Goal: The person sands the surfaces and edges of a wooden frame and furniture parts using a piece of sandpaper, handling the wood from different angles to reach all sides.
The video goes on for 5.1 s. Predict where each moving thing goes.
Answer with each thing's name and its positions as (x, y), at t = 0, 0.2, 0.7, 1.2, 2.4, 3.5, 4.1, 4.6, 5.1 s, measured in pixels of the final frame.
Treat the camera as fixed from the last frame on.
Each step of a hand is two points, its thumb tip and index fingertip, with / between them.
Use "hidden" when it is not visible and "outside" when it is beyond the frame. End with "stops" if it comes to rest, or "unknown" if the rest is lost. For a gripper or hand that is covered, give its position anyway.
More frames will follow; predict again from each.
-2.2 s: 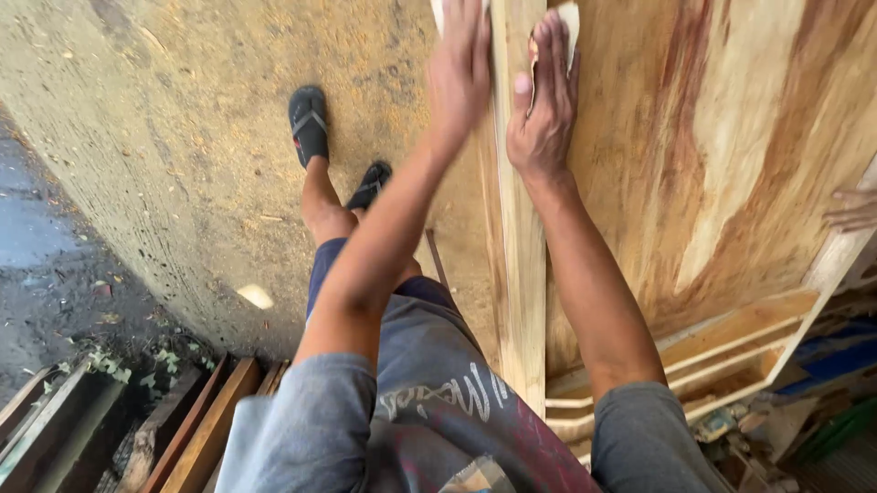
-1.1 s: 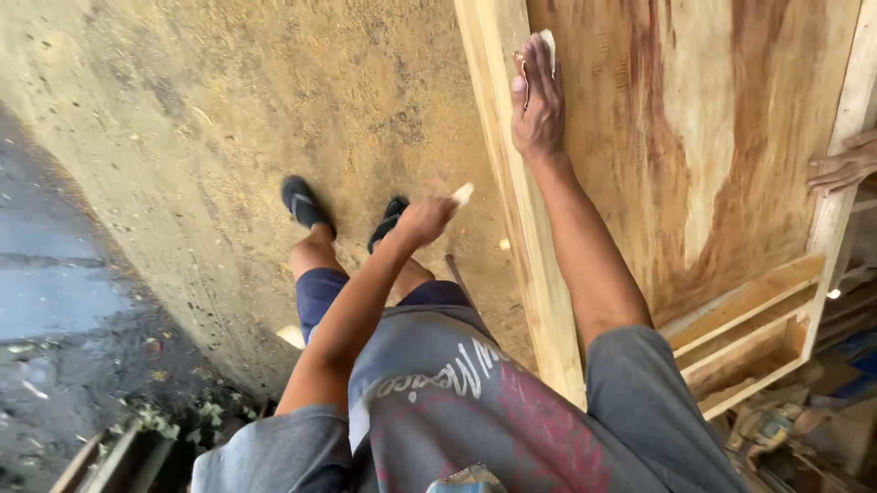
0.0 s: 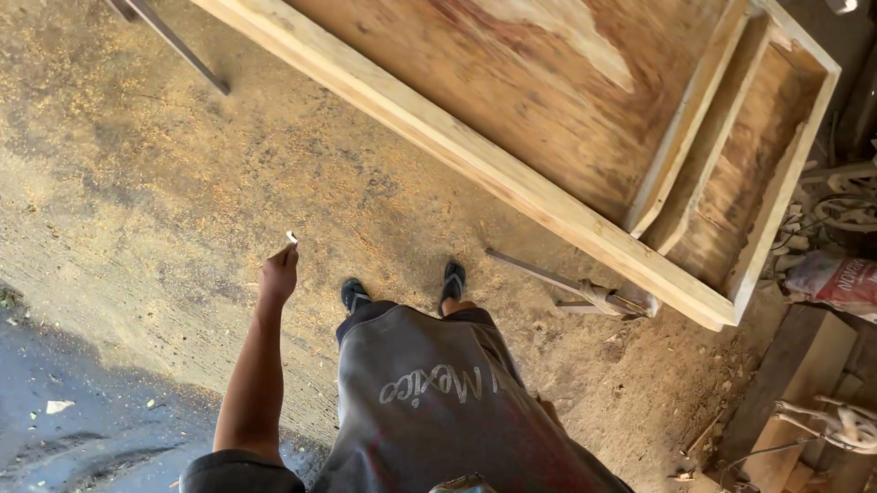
small folded sandpaper piece: (290, 240) (326, 283) (433, 346) (503, 392) (621, 273) (614, 268) (590, 252) (625, 278) (649, 277)
larger worn sandpaper piece: hidden hidden (561, 244) (600, 258) (643, 242) (638, 237) (638, 239) (632, 237) (644, 253)
left hand: (295, 251)/(295, 245) (333, 287)/(331, 288) (438, 361)/(430, 353) (517, 408)/(505, 396) (638, 272)/(623, 264) (629, 262)/(616, 257) (609, 248)/(598, 244) (640, 275)/(624, 267) (660, 273)/(646, 262)
right hand: (524, 373)/(527, 380) (540, 348)/(537, 358) (563, 269)/(557, 252) (605, 277)/(599, 258) (649, 258)/(628, 246) (644, 256)/(627, 247) (648, 255)/(629, 246) (642, 252)/(626, 244) (651, 254)/(634, 243)

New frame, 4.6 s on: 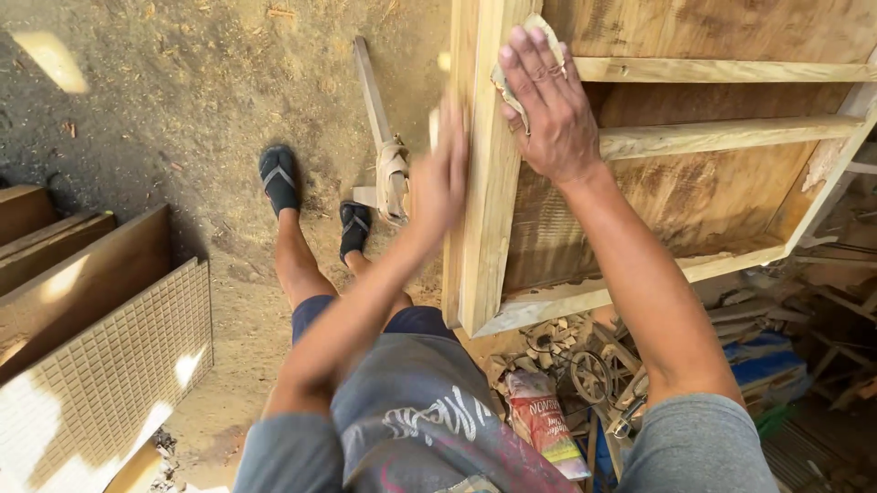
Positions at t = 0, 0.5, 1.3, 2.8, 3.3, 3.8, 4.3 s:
small folded sandpaper piece: (437, 126) (466, 151) (491, 82) (493, 7) outside outside outside
larger worn sandpaper piece: (528, 52) (509, 94) (569, 40) (568, 40) (566, 31) (555, 29) (561, 13)
left hand: (458, 147)/(456, 111) (485, 160)/(489, 128) (495, 124)/(489, 85) (506, 78)/(502, 35) outside (411, 29)/outside outside
right hand: (506, 102)/(507, 50) (514, 109)/(519, 55) (545, 91)/(548, 34) (541, 90)/(548, 40) (545, 80)/(549, 28) (531, 80)/(532, 25) (540, 74)/(543, 16)

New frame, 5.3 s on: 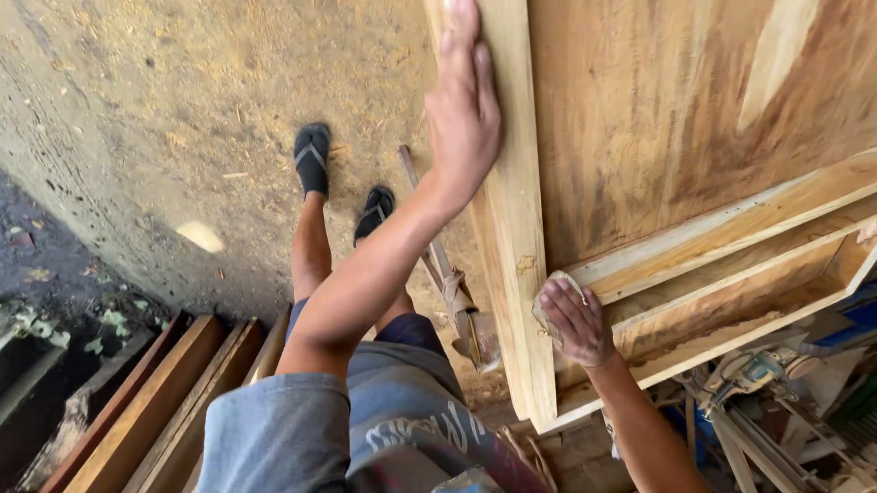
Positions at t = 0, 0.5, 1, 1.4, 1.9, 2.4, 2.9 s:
small folded sandpaper piece: (452, 8) (439, 69) (429, 114) (442, 125) (453, 180) (467, 276) (438, 84)
larger worn sandpaper piece: (558, 299) (555, 296) (556, 293) (559, 293) (553, 286) (553, 289) (535, 183)
right hand: (563, 309)/(545, 296) (563, 307)/(543, 291) (560, 308)/(543, 290) (559, 312)/(544, 295) (532, 322)/(541, 289) (536, 319)/(542, 291) (515, 220)/(512, 164)

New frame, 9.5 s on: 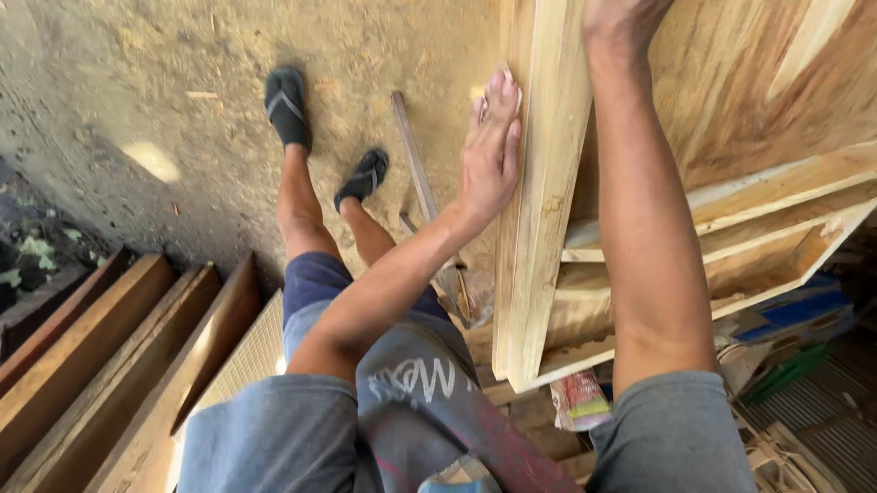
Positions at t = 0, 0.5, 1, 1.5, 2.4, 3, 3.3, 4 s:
small folded sandpaper piece: (496, 90) outside outside outside outside (264, 173) (185, 367) (438, 306)
larger worn sandpaper piece: hidden outside outside outside outside (606, 25) (559, 251) (608, 303)
left hand: (512, 154)/(517, 119) (524, 24)/outside outside outside unknown

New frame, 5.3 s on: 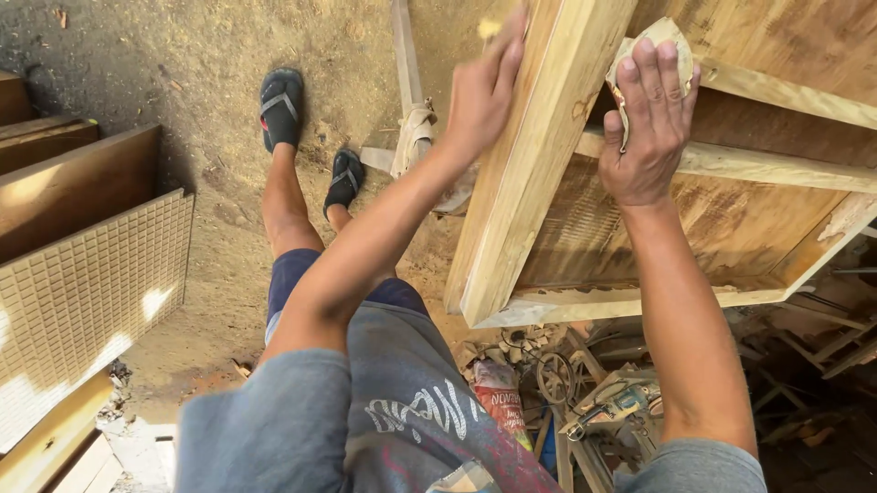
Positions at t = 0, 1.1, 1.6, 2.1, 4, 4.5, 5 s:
small folded sandpaper piece: (515, 25) (498, 38) (483, 126) (498, 93) (456, 298) (441, 303) (456, 237)
larger worn sandpaper piece: (655, 58) (645, 62) (652, 56) (654, 55) hidden (479, 268) (476, 282)
left hand: (511, 63)/(514, 30) (506, 67)/(512, 41) (495, 134)/(498, 95) (508, 124)/(512, 81) (449, 324)/(456, 306) (449, 311)/(451, 289) (458, 272)/(461, 250)
right hand: (615, 109)/(623, 55) (612, 107)/(618, 55) (615, 106)/(623, 54) (615, 109)/(623, 58) (487, 265)/(486, 231) (471, 294)/(466, 261) (472, 299)/(471, 265)

